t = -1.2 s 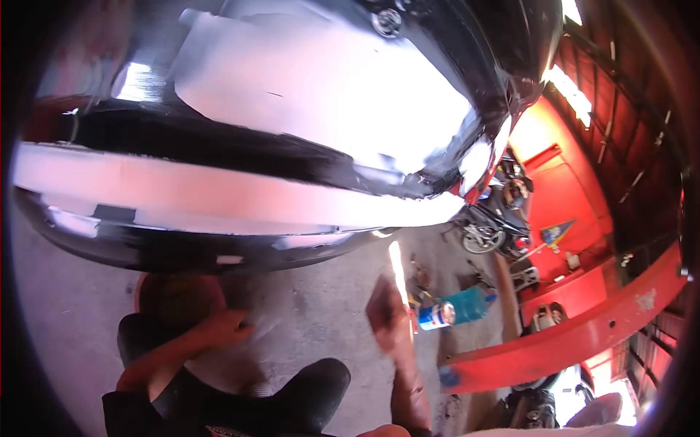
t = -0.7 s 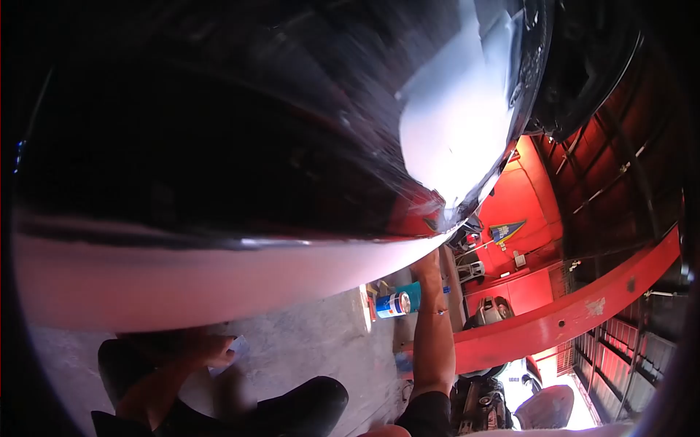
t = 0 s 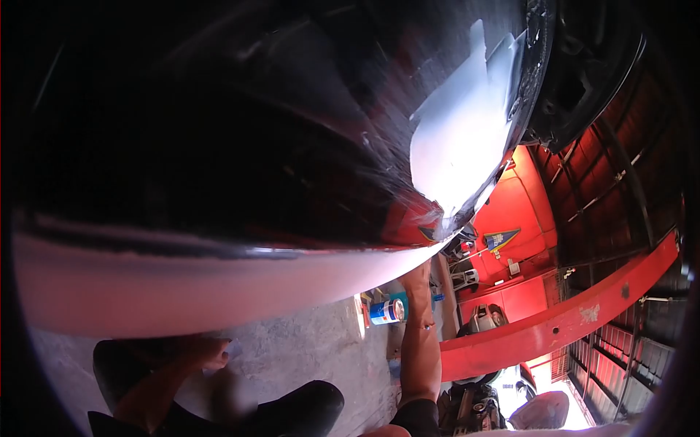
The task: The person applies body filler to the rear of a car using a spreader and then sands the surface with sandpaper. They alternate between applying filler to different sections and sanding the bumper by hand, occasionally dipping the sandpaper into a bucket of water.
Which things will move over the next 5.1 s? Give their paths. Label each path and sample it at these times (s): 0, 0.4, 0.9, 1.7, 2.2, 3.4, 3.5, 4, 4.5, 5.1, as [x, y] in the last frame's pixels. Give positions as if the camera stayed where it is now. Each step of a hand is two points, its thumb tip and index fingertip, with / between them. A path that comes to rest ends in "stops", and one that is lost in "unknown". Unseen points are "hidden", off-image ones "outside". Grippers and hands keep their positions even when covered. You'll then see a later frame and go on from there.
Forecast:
small metal filler spreader: hidden hidden hidden hidden hidden hidden hidden [364, 266] [343, 347] [369, 288]
wide metal filler mixing plate: [221, 359] [220, 366] [225, 354] [220, 350] [209, 334] [218, 340] [219, 339] [219, 339] [239, 335] [243, 341]
left hand: [226, 360]/[224, 349] [226, 358]/[225, 347] [227, 356]/[228, 348] [230, 351]/[227, 344] [214, 337]/[212, 329] [221, 338]/[216, 329] [221, 339]/[217, 330] [221, 340]/[218, 330] [223, 360]/[236, 328] [235, 353]/[225, 325]
right hand: [389, 253]/[391, 251] [396, 254]/[398, 248] [369, 254]/[368, 249] [348, 275]/[346, 262] [408, 256]/[406, 240] [374, 274]/[372, 271] [369, 276]/[369, 275] [358, 280]/[352, 260] [335, 374]/[333, 349] [343, 312]/[369, 286]

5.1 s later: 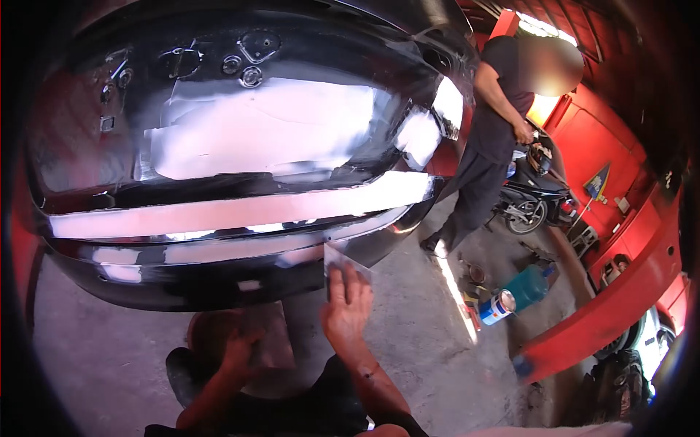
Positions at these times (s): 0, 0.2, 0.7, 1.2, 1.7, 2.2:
small metal filler spreader: [346, 269] [333, 265] [416, 227] [402, 248] [358, 360] [461, 209]
wide metal filler mixing plate: [268, 338] [272, 345] [276, 352] [284, 356] [315, 351] [304, 358]
left hand: [260, 346]/[253, 326] [268, 345]/[260, 328] [267, 346]/[262, 330] [275, 351]/[266, 339] [310, 349]/[315, 342] [299, 353]/[295, 340]
right hand: [332, 297]/[336, 265] [318, 285]/[321, 255] [400, 242]/[411, 216] [388, 268]/[390, 243] [362, 346]/[362, 320] [437, 220]/[429, 205]

